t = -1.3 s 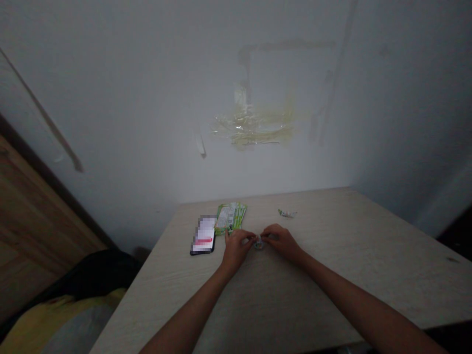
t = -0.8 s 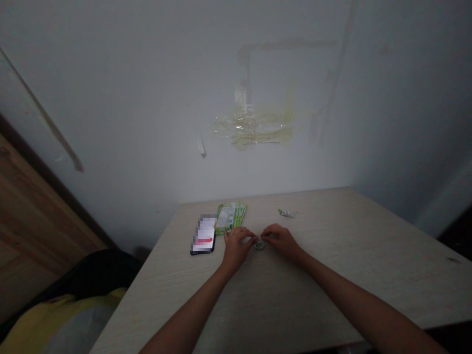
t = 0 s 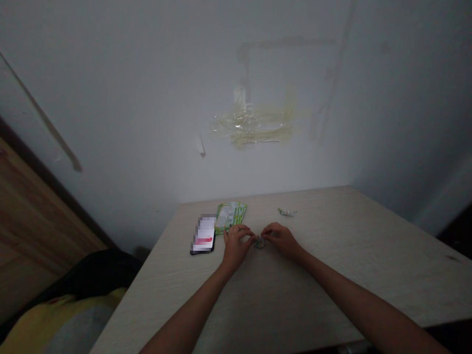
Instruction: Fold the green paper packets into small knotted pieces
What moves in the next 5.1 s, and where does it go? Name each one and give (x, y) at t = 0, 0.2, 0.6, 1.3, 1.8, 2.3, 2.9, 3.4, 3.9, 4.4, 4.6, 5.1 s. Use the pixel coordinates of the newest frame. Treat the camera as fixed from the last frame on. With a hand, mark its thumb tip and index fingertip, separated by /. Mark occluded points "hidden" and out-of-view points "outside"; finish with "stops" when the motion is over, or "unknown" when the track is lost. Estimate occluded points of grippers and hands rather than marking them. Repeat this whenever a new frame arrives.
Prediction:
small folded green and white paper: (259, 242) (259, 241) (258, 236) (257, 232) (258, 234) (260, 239) (259, 239) (260, 239) stops
left hand: (254, 237)/(254, 236) (253, 236)/(253, 236) (250, 235)/(251, 234) (245, 231)/(246, 232) (245, 234)/(247, 234) (251, 239)/(255, 238) (254, 243)/(252, 240) (255, 240)/(250, 239) (254, 239)/(248, 237) (254, 239)/(247, 237) (253, 239)/(250, 233) (258, 243)/(260, 240)
right hand: (264, 236)/(263, 236) (265, 235)/(264, 235) (267, 232)/(266, 232) (270, 227)/(268, 227) (271, 228)/(269, 230) (270, 235)/(266, 236) (268, 243)/(269, 236) (264, 240)/(270, 235) (264, 236)/(270, 234) (264, 235)/(269, 233) (265, 235)/(268, 231) (267, 231)/(269, 230)

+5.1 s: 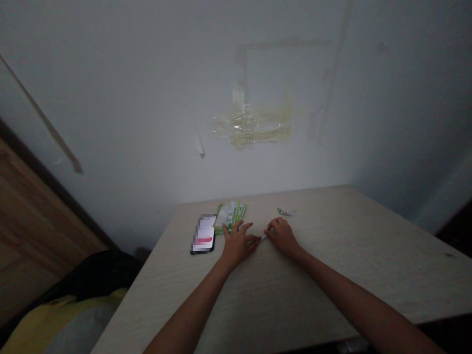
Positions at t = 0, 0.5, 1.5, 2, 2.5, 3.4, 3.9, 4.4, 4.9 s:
right hand: (267, 231)/(269, 229) (264, 235)/(261, 233) (263, 241)/(258, 239) (262, 241)/(259, 240) (262, 242)/(260, 242) (262, 237)/(258, 234) (261, 235)/(258, 232) (262, 234)/(258, 230) (263, 239)/(260, 240)

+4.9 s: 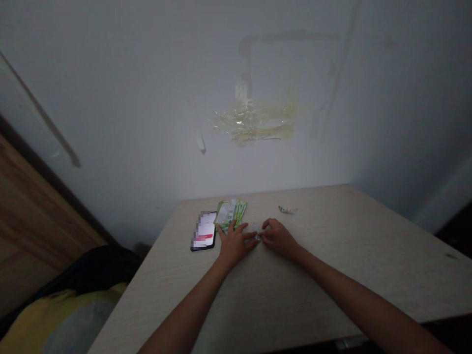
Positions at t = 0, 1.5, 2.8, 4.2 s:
right hand: (263, 237)/(260, 237) (265, 234)/(261, 235) (263, 230)/(259, 227) (264, 241)/(259, 242)

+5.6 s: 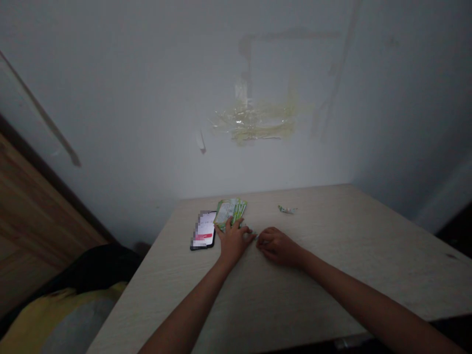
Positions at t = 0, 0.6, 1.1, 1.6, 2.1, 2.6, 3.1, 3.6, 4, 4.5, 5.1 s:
small folded green and white paper: (256, 235) (258, 234) (258, 233) (260, 234) (259, 228) (258, 228) (256, 229) (258, 229) (259, 225) (260, 228) (260, 230)
right hand: (262, 250)/(259, 252) (261, 240)/(258, 229) (261, 241)/(258, 228) (262, 234)/(261, 230) (264, 230)/(264, 228) (263, 232)/(264, 232) (261, 232)/(262, 233) (261, 230)/(257, 227) (262, 230)/(262, 231) stops

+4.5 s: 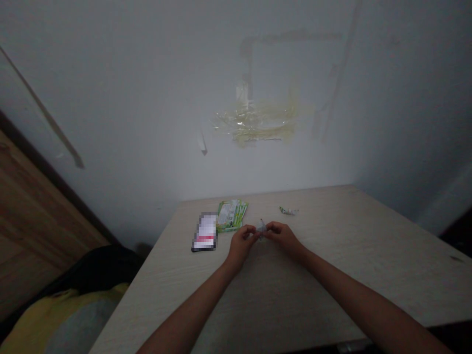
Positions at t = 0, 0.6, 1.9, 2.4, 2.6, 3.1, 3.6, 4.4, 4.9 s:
small folded green and white paper: (288, 210) (288, 210) (288, 210) (288, 210) (288, 210) (288, 210) (288, 210) (279, 217) (278, 220)
right hand: (264, 233)/(263, 233) (263, 233)/(264, 235) (264, 235)/(261, 237) (265, 235)/(262, 236) (264, 234)/(262, 235) (264, 232)/(263, 233) (280, 223)/(277, 218) (280, 225)/(278, 220) (278, 225)/(280, 213)

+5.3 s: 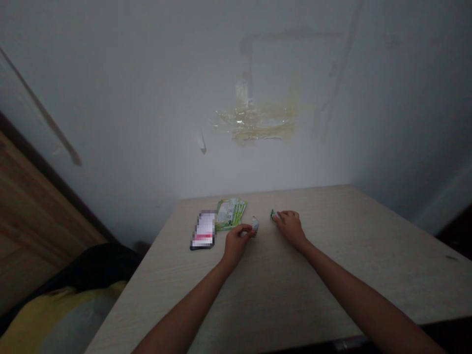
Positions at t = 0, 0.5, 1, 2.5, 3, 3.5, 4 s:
small folded green and white paper: (254, 225) (254, 226) (255, 227) (256, 235) stops
small folded green and white paper: (277, 216) (272, 220) (268, 223) (260, 227) stops
right hand: (275, 217)/(276, 214) (273, 224)/(272, 214) (267, 230)/(263, 214) (262, 235)/(258, 223) stops

